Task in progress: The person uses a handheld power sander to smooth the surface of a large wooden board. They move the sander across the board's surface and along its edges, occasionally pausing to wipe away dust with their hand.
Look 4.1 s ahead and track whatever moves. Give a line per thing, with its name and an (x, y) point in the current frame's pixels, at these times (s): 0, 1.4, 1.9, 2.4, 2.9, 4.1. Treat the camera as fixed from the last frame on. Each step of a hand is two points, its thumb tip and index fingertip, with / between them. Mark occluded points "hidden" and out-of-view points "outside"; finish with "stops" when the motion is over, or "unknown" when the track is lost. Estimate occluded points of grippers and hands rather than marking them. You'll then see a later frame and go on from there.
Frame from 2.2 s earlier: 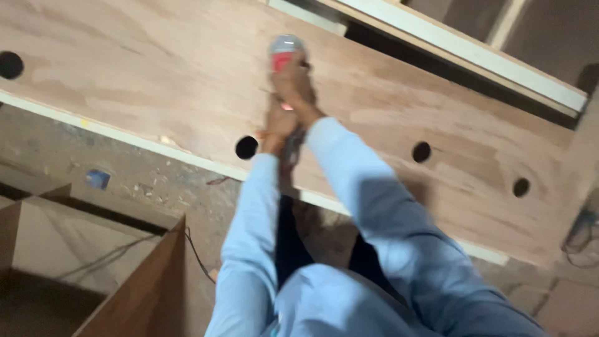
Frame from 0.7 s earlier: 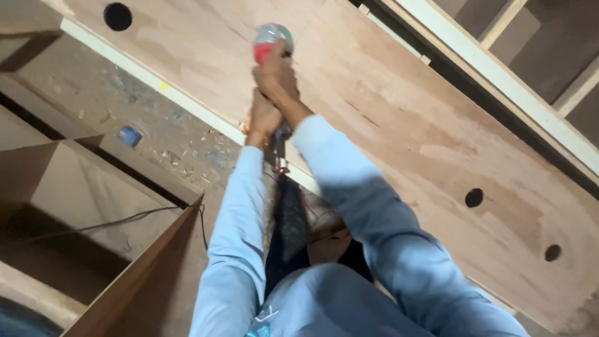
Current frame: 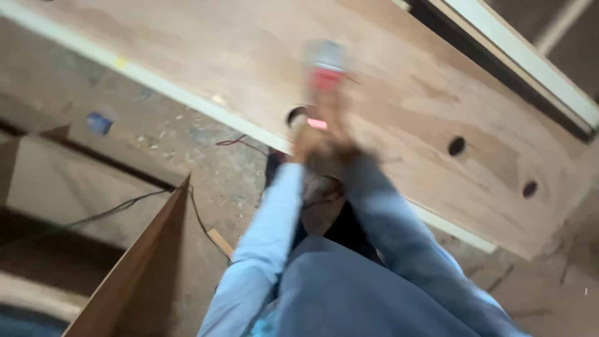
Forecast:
red and black power sander: (323, 90) (477, 205) (510, 187) (471, 195) (469, 190) (464, 211)
left hand: (341, 126)/(325, 104) (466, 224)/(461, 203) (490, 209)/(482, 188) (458, 225)/(447, 201) (455, 214)/(447, 193) (448, 236)/(441, 212)
right hand: (323, 98)/(337, 90) (469, 191)/(467, 196) (492, 178)/(515, 185) (455, 193)/(479, 197) (462, 183)/(479, 189) (460, 198)/(462, 203)

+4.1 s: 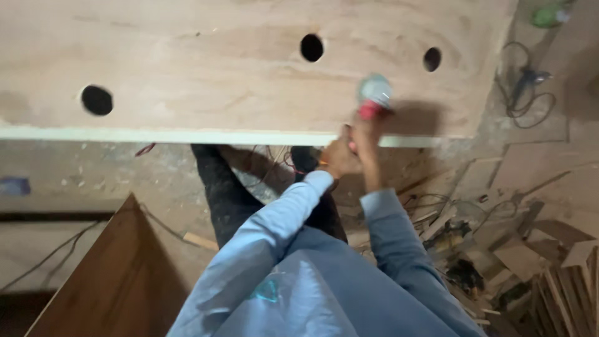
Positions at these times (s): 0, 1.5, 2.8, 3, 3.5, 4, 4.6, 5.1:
red and black power sander: (368, 117) (330, 98) (164, 72) (283, 62) (326, 59) (336, 50) (357, 47) (361, 57)
left hand: (362, 151)/(348, 128) (333, 132)/(317, 113) (222, 99)/(198, 80) (304, 99)/(282, 82) (345, 94)/(322, 87) (345, 92)/(328, 77) (351, 80)/(340, 72) (360, 84)/(345, 76)
right hand: (355, 105)/(363, 109) (317, 106)/(342, 90) (159, 81)/(177, 50) (271, 60)/(299, 39) (317, 59)/(349, 38) (326, 50)/(360, 32) (341, 45)/(379, 29) (344, 52)/(388, 33)

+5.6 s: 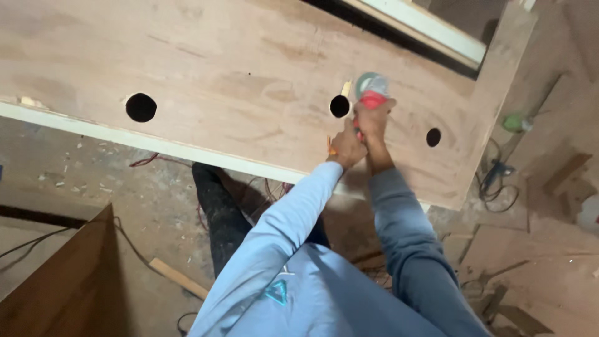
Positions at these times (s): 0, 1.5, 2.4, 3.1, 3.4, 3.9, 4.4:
red and black power sander: (369, 108) (313, 166) (290, 163) (332, 177) (406, 252) (474, 296) outside
left hand: (363, 135)/(351, 122) (298, 195)/(288, 171) (298, 199)/(278, 180) (329, 215)/(326, 192) (374, 275)/(387, 245) (447, 332)/(461, 310) outside
right hand: (357, 100)/(388, 93) (300, 156)/(327, 156) (276, 162)/(306, 151) (324, 172)/(350, 175) (408, 242)/(413, 241) (487, 284)/(475, 269) outside/(533, 318)

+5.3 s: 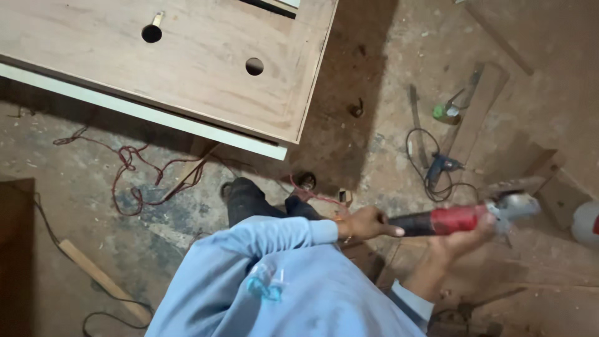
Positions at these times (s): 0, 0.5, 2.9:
red and black power sander: (456, 220) (487, 236) hidden
left hand: (399, 235)/(381, 232) (422, 235)/(399, 233) outside
right hand: (495, 218)/(476, 208) (536, 246)/(521, 230) unknown

